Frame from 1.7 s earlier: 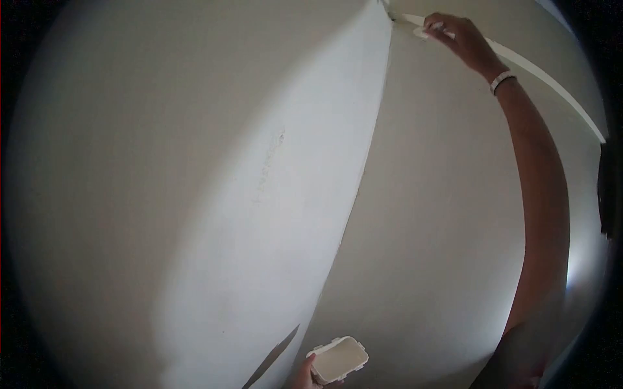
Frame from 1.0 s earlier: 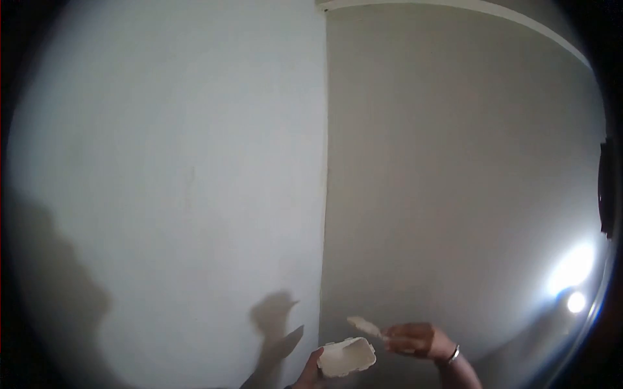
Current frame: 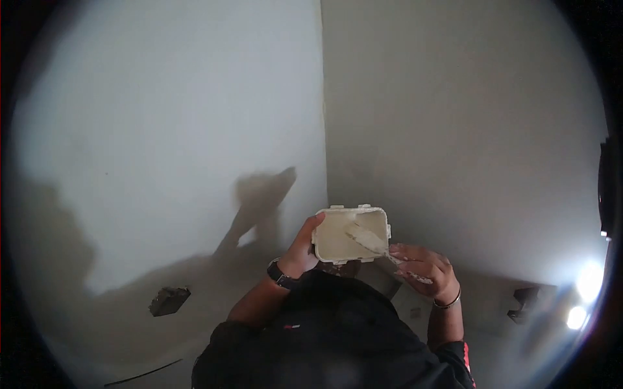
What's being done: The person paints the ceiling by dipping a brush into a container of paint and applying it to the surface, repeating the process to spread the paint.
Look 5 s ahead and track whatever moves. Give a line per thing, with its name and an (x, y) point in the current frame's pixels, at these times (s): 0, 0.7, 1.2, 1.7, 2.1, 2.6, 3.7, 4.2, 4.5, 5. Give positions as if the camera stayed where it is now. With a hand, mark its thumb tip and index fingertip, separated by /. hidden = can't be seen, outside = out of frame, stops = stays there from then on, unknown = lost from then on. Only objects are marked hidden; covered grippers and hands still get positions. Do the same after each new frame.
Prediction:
white plastic paint container: (351, 234) (328, 226) (324, 226) (276, 200) (313, 199) (316, 211) (315, 217) (314, 206) stops
paint-covered brush: (384, 249) (372, 227) (382, 240) (434, 193) hidden hidden hidden hidden hidden hidden
left hand: (321, 215)/(343, 210) (300, 201)/(324, 203) (295, 211)/(321, 206) (250, 209)/(290, 187) (273, 173)/(310, 168) (268, 175)/(311, 175) (270, 183)/(309, 182) (266, 179)/(307, 174) (264, 178)/(305, 173) (261, 179)/(305, 174)
right hand: (398, 271)/(404, 262) (400, 239)/(404, 234) (414, 258)/(408, 257) (487, 257)/(475, 246) unknown

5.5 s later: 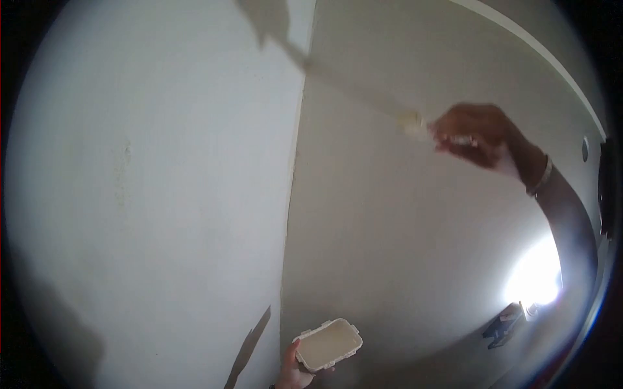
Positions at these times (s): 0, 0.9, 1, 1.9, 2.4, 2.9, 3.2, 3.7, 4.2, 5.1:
white plastic paint container: (328, 345) (327, 350) (330, 348) (327, 337) (324, 332) (327, 345) (328, 348) (330, 350) (333, 359) (324, 361)
paint-covered brush: (430, 131) (412, 130) (406, 170) (391, 169) (384, 49) (367, 300) (347, 346) (351, 347) (370, 343) (450, 203)
left hand: (296, 340)/(314, 331) (292, 345)/(311, 335) (295, 346)/(311, 335) (298, 336)/(310, 324) (295, 328)/(312, 321) (297, 340)/(317, 335) (297, 340)/(319, 337) (301, 341)/(318, 337) (304, 355)/(321, 347) (286, 363)/(309, 351)
right hand: (445, 142)/(444, 130) (423, 148)/(425, 138) (417, 176)/(420, 166) (401, 174)/(401, 164) (400, 45)/(401, 41) (386, 318)/(382, 313) (373, 352)/(365, 349) (375, 354)/(369, 351) (401, 336)/(397, 335) (500, 205)/(487, 199)

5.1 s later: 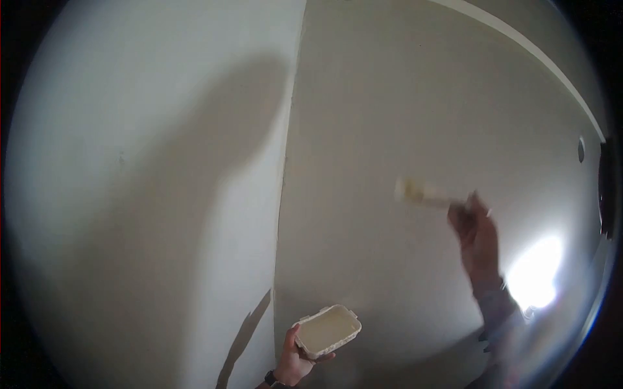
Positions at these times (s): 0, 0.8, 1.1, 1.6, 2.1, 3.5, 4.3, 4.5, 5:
white plastic paint container: (327, 331) (339, 330) (337, 328) (339, 331) (335, 327) (338, 328) (335, 329) (334, 328) (340, 328)
paint-covered brush: (436, 199) (459, 60) (433, 14) (441, 14) (425, 6) (427, 12) (409, 17) outside (420, 106)
left hand: (295, 326)/(316, 322) (308, 323)/(327, 315) (306, 322)/(324, 314) (306, 325)/(324, 317) (302, 322)/(319, 314) (304, 324)/(320, 314) (298, 324)/(318, 316) (294, 324)/(311, 315) (303, 324)/(324, 313)
right hand: (476, 203)/(467, 199) (465, 49)/(465, 45) outside (447, 22)/(445, 11) outside (435, 11)/(435, 6) (416, 1)/(418, 1) outside (429, 106)/(431, 94)

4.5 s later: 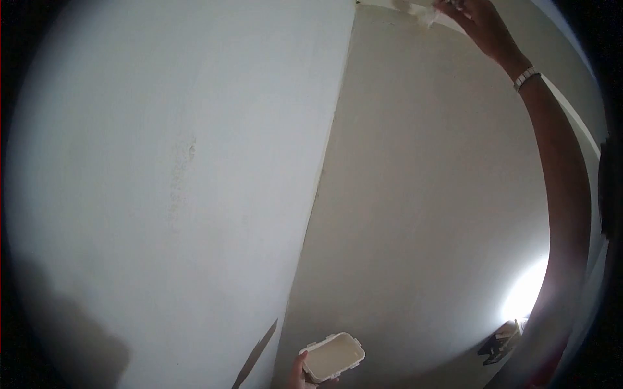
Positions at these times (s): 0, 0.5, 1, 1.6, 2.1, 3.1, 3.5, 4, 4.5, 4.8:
paint-covered brush: (433, 12) (432, 180) (449, 30) (417, 126) (389, 226) (374, 343) (385, 344) (354, 345) (370, 342) (373, 357)
left hand: (297, 353)/(314, 344) (306, 354)/(325, 344) (309, 360)/(319, 347) (308, 348)/(323, 345) (309, 348)/(322, 345) (299, 347)/(313, 347) (304, 343)/(315, 342) (304, 332)/(318, 336) (306, 339)/(318, 341) (312, 351)/(325, 349)
right hand: (442, 8)/(447, 8) (441, 180)/(445, 169) (460, 28)/(462, 23) (427, 144)/(426, 133) (399, 255)/(400, 250) (401, 342)/(396, 340) (410, 339)/(404, 337) (372, 359)/(367, 349) (390, 342)/(389, 338) (400, 355)/(393, 354)

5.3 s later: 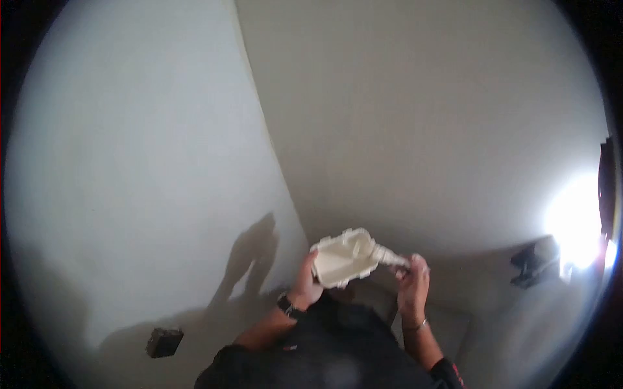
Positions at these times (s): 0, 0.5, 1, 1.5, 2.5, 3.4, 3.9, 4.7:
white plastic paint container: (345, 259) (350, 272) (349, 253) (375, 242) (511, 272) (516, 207) (546, 178) (539, 125)
paint-covered brush: (390, 258) (476, 218) hidden hidden hidden (591, 105) hidden hidden
left hand: (315, 250)/(333, 244) (315, 265)/(340, 255) (318, 250)/(338, 239) (349, 240)/(365, 232) (499, 275)/(501, 265) (510, 208)/(510, 204) (542, 178)/(540, 176) (534, 124)/(532, 122)
right hand: (421, 260)/(414, 257) (513, 236)/(503, 227) unknown

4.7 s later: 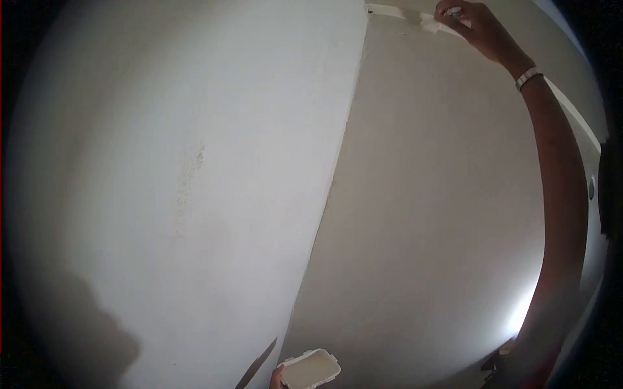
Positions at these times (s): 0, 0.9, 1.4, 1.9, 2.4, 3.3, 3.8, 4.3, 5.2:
white plastic paint container: (311, 370) (358, 327) (340, 328) (274, 340) (184, 336) (112, 357) hidden hidden hidden
paint-covered brush: (440, 19) (451, 35) (434, 23) (359, 2) outside (34, 120) hidden hidden hidden
left hand: (278, 367)/(297, 360) (329, 328)/(341, 321) (312, 327)/(324, 320) (243, 334)/(261, 331) (158, 325)/(177, 326) (99, 353)/(111, 349) unknown
right hand: (444, 16)/(445, 14) (456, 32)/(457, 31) (440, 22)/(441, 22) outside outside (29, 125)/(34, 112) unknown

